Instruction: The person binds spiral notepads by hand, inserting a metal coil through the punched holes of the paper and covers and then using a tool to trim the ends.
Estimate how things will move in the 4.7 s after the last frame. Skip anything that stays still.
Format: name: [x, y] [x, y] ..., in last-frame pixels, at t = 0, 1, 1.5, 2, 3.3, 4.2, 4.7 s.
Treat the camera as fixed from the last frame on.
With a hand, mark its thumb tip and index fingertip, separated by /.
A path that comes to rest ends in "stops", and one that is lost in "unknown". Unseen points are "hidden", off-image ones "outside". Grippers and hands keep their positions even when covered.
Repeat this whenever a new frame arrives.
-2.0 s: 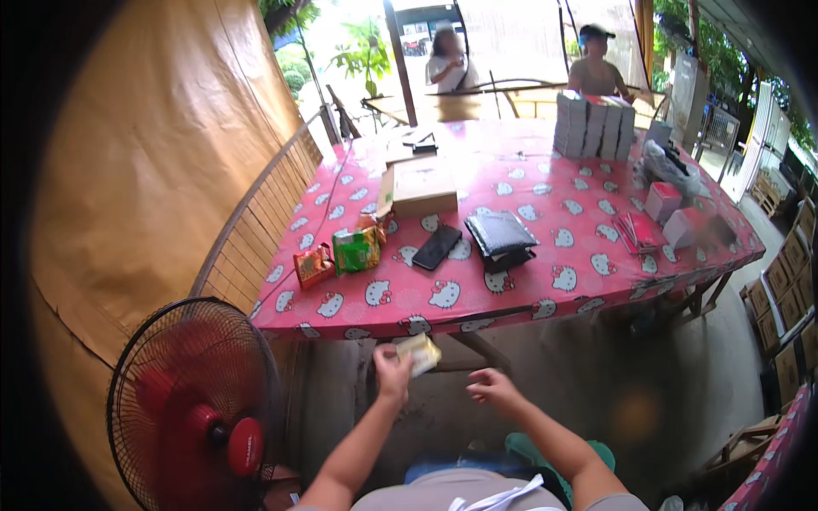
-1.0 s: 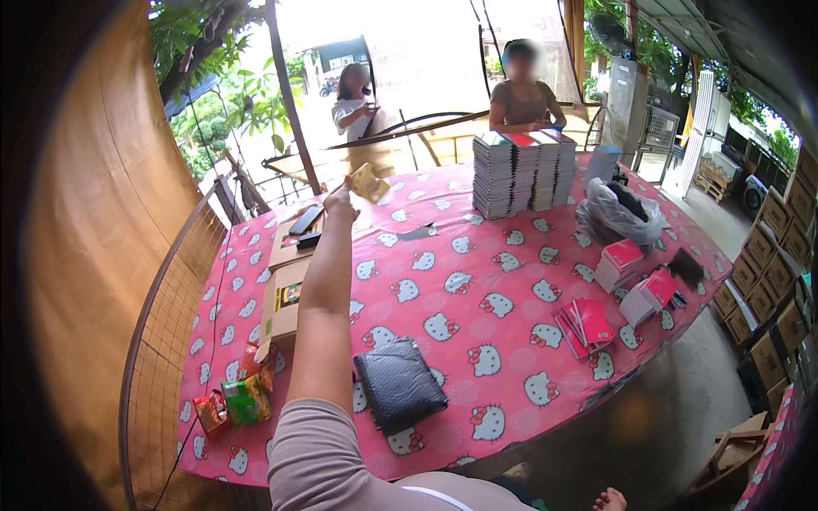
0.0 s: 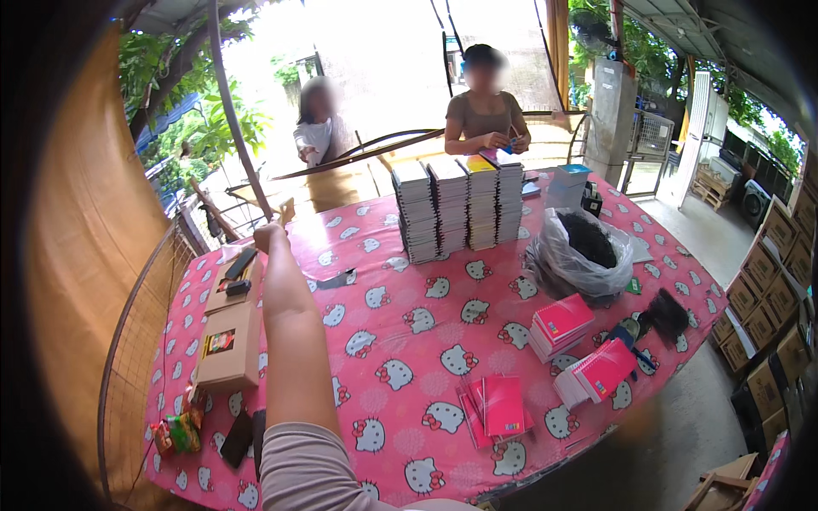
stack of unbound pink notepads: [597, 372] [597, 372] [597, 372] [597, 372] [602, 361] [616, 361] [616, 361]
pink notepad: hidden hidden hidden hidden [598, 353] [612, 342] [614, 348]
left hand: [272, 223]/[277, 228] [290, 207]/[285, 202] [308, 218]/[306, 214] [450, 383]/[463, 367] [571, 370]/[536, 352] [618, 346]/[612, 343] [619, 349]/[613, 344]
right hand: outside outside outside outside [611, 338]/[618, 331] [645, 312]/[649, 308] [636, 337]/[634, 326]

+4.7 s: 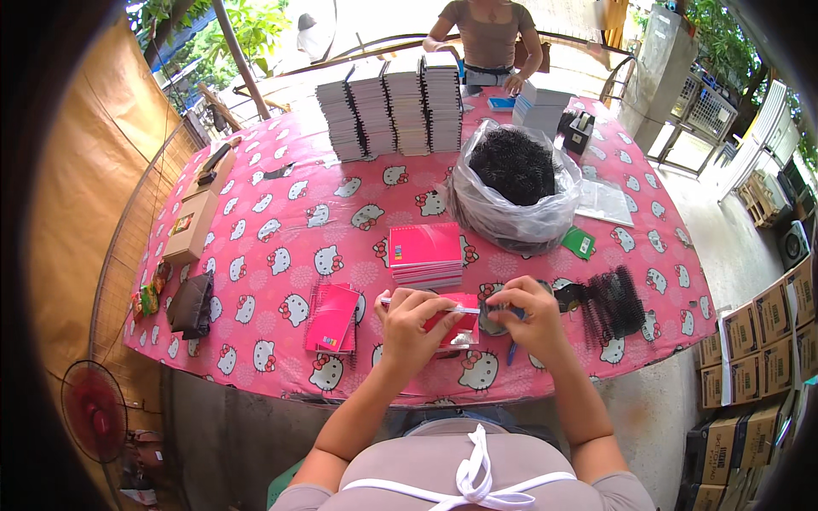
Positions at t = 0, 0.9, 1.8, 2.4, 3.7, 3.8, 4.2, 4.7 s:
blue camouflage slipper: [496, 304] [496, 304] [543, 246] [492, 272] [512, 282] stops
blue-handled cutting pliers: [511, 349] [511, 349] [511, 349] [511, 349] [513, 343] [513, 342] [471, 353] [480, 344]
pink notepad: [450, 312] [450, 314] [443, 313] [455, 313] [440, 312] [441, 311] [444, 309] [433, 300]
black spiral coil: [501, 308] [484, 311] [481, 314] [482, 313] [462, 318] [462, 315] [463, 311] [440, 296]
left hand: [458, 317]/[451, 306] [463, 315]/[456, 304] [453, 321]/[441, 304] [455, 320]/[443, 302] [456, 343]/[450, 337] [457, 343]/[447, 336] [456, 338]/[449, 329] [423, 320]/[415, 312]
right hand: [496, 315]/[494, 297] [471, 311]/[480, 303] [531, 267]/[534, 254] [510, 279]/[501, 256] [505, 351]/[539, 326] [508, 360]/[534, 333] [486, 378]/[486, 337] [496, 363]/[489, 335]

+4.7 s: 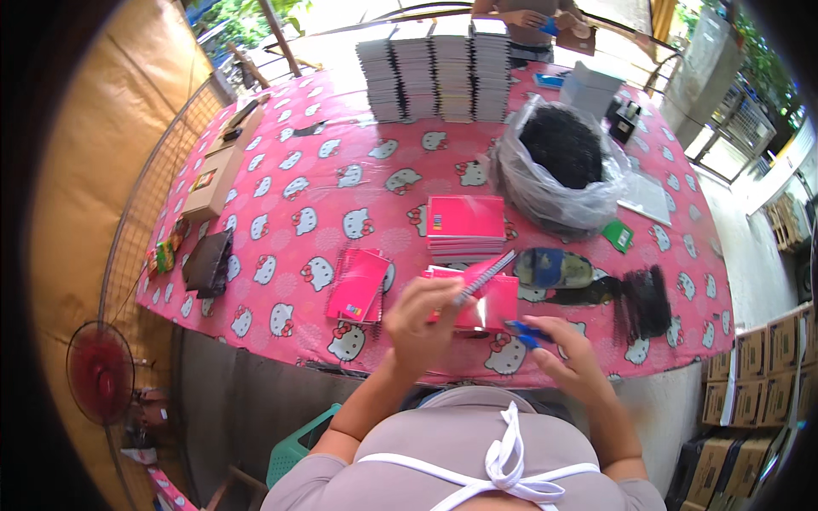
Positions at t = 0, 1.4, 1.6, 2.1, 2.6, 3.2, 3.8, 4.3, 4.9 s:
blue-handled cutting pliers: [524, 333] [553, 358] stops
pink notepad: [477, 278] [358, 282] stops
pink notepad: hidden [489, 287] [494, 288] [489, 293] [475, 300] [483, 301] [498, 304] [481, 297] [500, 300]
black spiral coil: hidden hidden [550, 306] [540, 299] [525, 303] [540, 309] [541, 314] [528, 308] [514, 291]
left hand: [465, 300]/[459, 290] [483, 295]/[485, 281] [493, 292]/[498, 277] [496, 303]/[488, 290] [492, 309]/[489, 296] [491, 308]/[485, 289] [495, 310]/[489, 293] [475, 288]/[469, 264] [472, 286]/[472, 271]
right hand: [533, 353]/[528, 322] [550, 346]/[550, 297] [510, 344]/[516, 276] [527, 301]/[525, 285] [514, 307]/[520, 292] [569, 271]/[571, 256] [573, 282]/[564, 266] [544, 274]/[533, 237] [572, 292]/[572, 266]

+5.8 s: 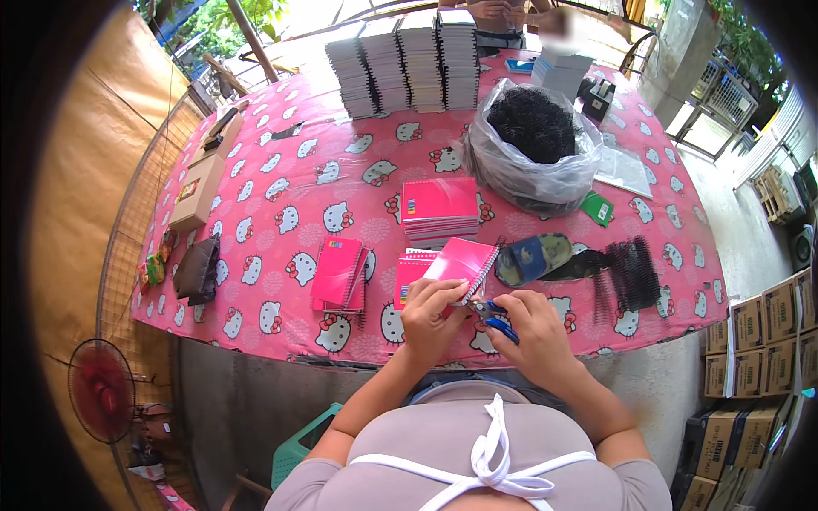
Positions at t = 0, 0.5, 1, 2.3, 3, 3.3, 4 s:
blue camouflage slipper: [533, 258] [533, 258] [533, 258] [533, 258] [533, 258] [533, 258] [556, 231]
blue-handled cutting pliers: [495, 321] [530, 301] [534, 320] stops
pink notepad: [459, 270] [333, 257] [331, 266] stops
pink notepad: hidden [446, 281] [446, 281] [456, 272] [456, 273] stops
left hand: [467, 304]/[464, 287] [309, 270]/[308, 276] [435, 254]/[435, 235] [464, 278]/[461, 262] [462, 283]/[457, 269] [468, 280]/[459, 263] [465, 280]/[449, 262]
right hand: [496, 328]/[504, 298] [529, 307]/[543, 289] [599, 274]/[609, 272] [503, 277]/[501, 264] [497, 269]/[495, 258] [564, 268]/[556, 250] [528, 253]/[520, 233]

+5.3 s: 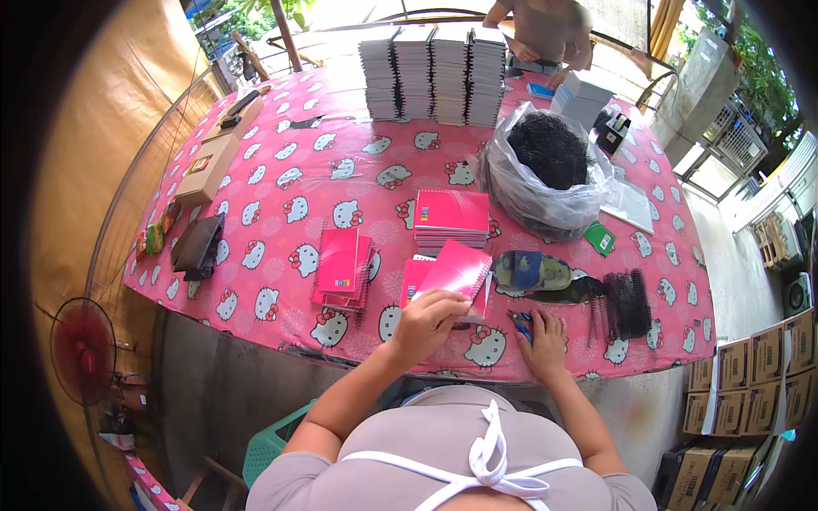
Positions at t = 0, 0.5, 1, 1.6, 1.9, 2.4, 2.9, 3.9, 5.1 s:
blue camouflage slipper: [532, 271] [532, 271] [532, 271] [532, 271] [532, 271] [532, 271] [532, 271] [527, 272] [508, 242]
blue-handled cutting pliers: [521, 326] [487, 334] [524, 335] stops
pink notepad: [455, 275] [459, 282] [327, 266] [340, 266] stops
pink notepad: hidden hidden [448, 288] [455, 289] [452, 280] [456, 273] [462, 275] [460, 277] [462, 269]
black spiral coil: [478, 284] [481, 288] [341, 259] hidden hidden hidden hidden hidden hidden
black spiral coil: hidden hidden hidden hidden [550, 284] [531, 287] [512, 276] [511, 292] [494, 281]
left hand: [461, 310]/[467, 304] [457, 306]/[461, 298] [325, 216]/[330, 207] [466, 278]/[465, 258] [464, 271]/[465, 256] [465, 280]/[464, 269] [477, 278]/[474, 270] [475, 292]/[472, 280] [458, 276]/[450, 257]
right hand: [520, 332]/[537, 313] [495, 330]/[482, 332] [535, 318]/[552, 300] [601, 291]/[607, 287] [546, 290]/[548, 275] [526, 290]/[526, 276] [501, 280]/[498, 266] [541, 271]/[549, 252] [528, 261]/[525, 240]

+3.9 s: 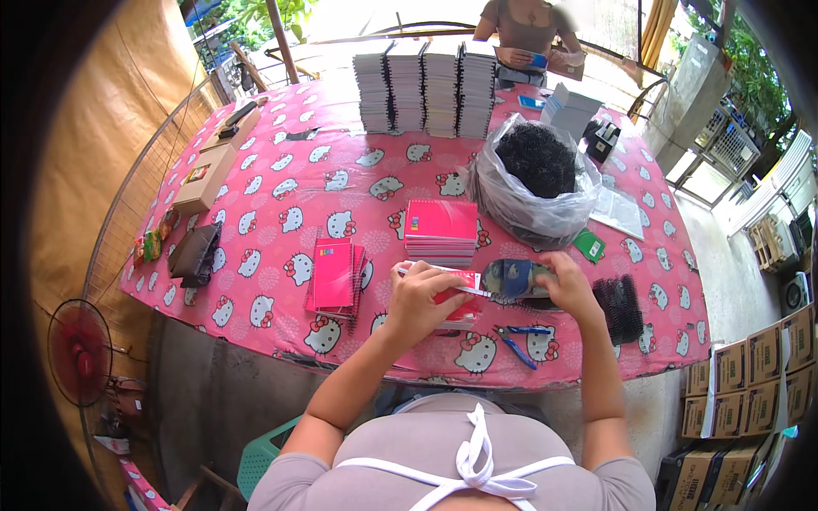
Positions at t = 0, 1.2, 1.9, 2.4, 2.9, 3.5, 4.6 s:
blue camouflage slipper: [518, 278] [497, 250] [499, 255] [507, 245] [522, 256] [518, 284] [518, 284]
blue-handled cutting pliers: [518, 341] [518, 341] [518, 341] [518, 341] [518, 341] [487, 334] [531, 338]
pink notepad: [451, 284] [454, 276] [456, 280] [460, 277] [466, 284] [446, 280] [330, 267]
black spiral coil: [501, 298] [483, 286] [484, 289] [488, 277] [472, 278] [466, 287] hidden
left hand: [466, 298]/[462, 285] [448, 282]/[440, 263] [446, 286]/[441, 268] [440, 274]/[437, 252] [442, 278]/[439, 267] [455, 315]/[450, 305] [314, 275]/[300, 277]
right hand: [532, 278]/[540, 259] [518, 268]/[515, 248] [508, 276]/[504, 254] [500, 268]/[499, 248] [528, 285]/[540, 267] [486, 347]/[494, 319] [551, 320]/[567, 308]

